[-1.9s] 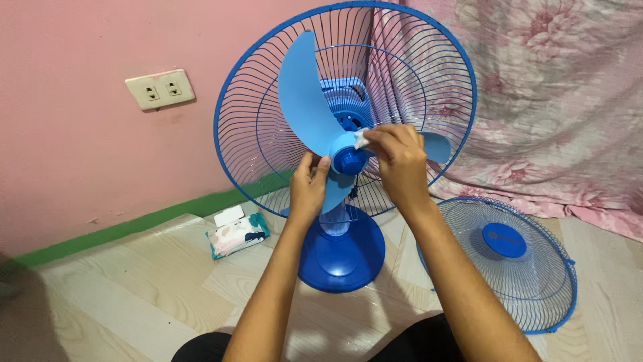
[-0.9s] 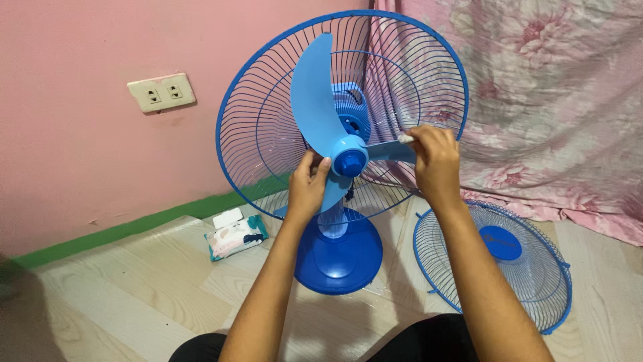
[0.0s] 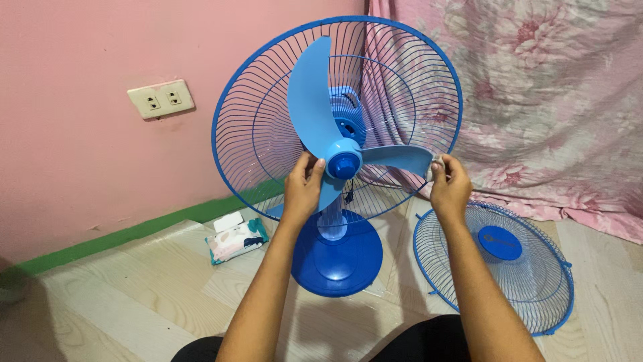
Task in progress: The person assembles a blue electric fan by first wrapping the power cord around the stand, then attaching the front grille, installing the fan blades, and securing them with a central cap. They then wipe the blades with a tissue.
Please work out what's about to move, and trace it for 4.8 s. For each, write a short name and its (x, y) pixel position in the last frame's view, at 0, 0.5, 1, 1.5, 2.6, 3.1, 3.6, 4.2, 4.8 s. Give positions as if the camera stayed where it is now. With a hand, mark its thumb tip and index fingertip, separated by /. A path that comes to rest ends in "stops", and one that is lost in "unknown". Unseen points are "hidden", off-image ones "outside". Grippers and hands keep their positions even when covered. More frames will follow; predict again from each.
crumpled white tissue: (435, 166) (424, 185) (415, 204) (367, 170) (427, 171) (438, 181) (369, 147) (357, 188) (391, 156)
left hand: (322, 160)/(321, 153) (321, 159)/(320, 154) (320, 160)/(319, 154) (320, 162)/(318, 152) (319, 164)/(318, 159) (319, 162)/(318, 160) (316, 162)/(312, 162) (329, 160)/(325, 150) (339, 164)/(325, 143)
right hand: (434, 163)/(439, 156) (427, 182)/(430, 181) (416, 201)/(416, 196) (366, 170)/(363, 164) (430, 174)/(428, 170) (438, 180)/(441, 176) (376, 153)/(374, 142) (359, 187)/(364, 179) (394, 153)/(390, 152)

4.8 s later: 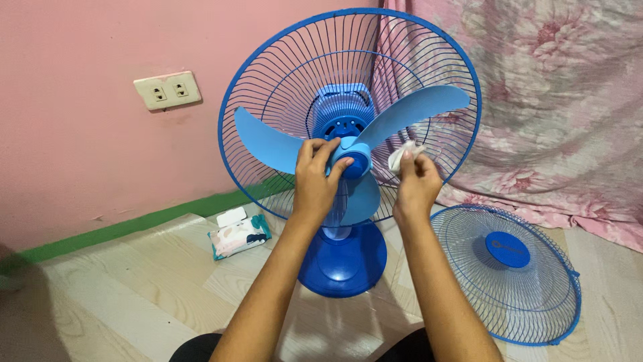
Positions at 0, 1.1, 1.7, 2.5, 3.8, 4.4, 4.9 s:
crumpled white tissue: (403, 155) (407, 118) (410, 118) (373, 140) (410, 109) (400, 114) (350, 145)
left hand: (351, 162)/(337, 140) (346, 158)/(342, 138) (346, 159)/(342, 138) (345, 160)/(342, 141) (345, 160)/(345, 143) (347, 160)/(345, 141) (287, 140)/(286, 127)
right hand: (406, 153)/(403, 151) (411, 114)/(405, 108) (414, 113)/(410, 107) (377, 138)/(378, 132) (425, 107)/(415, 101) (415, 111)/(405, 107) (368, 143)/(355, 137)

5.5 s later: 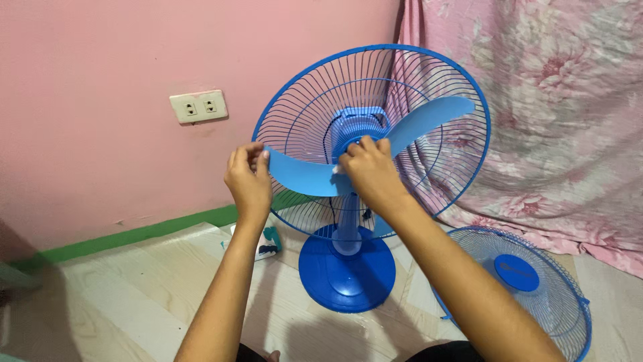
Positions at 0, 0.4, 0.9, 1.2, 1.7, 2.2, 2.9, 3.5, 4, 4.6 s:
light blue three-blade fan propeller: (361, 171) (371, 174) stops
crumpled white tissue: (338, 169) (304, 170) (272, 162) (294, 169) (319, 183) (352, 206) (365, 208) (356, 229) (324, 242) (354, 233)
left hand: (264, 153)/(261, 148) (264, 159)/(261, 155) (264, 162)/(261, 157) (264, 164)/(262, 160) (265, 166)/(262, 163) (265, 176)/(262, 172) (294, 226)/(293, 224) (312, 237)/(311, 234) (312, 238)/(311, 236) (318, 241)/(318, 239)
right hand: (345, 168)/(344, 164) (314, 171)/(310, 167) (278, 165)/(279, 161) (300, 169)/(296, 164) (333, 186)/(325, 174) (357, 199)/(355, 201) (371, 202)/(370, 198) (362, 224)/(360, 220) (324, 238)/(321, 235) (359, 227)/(357, 226)

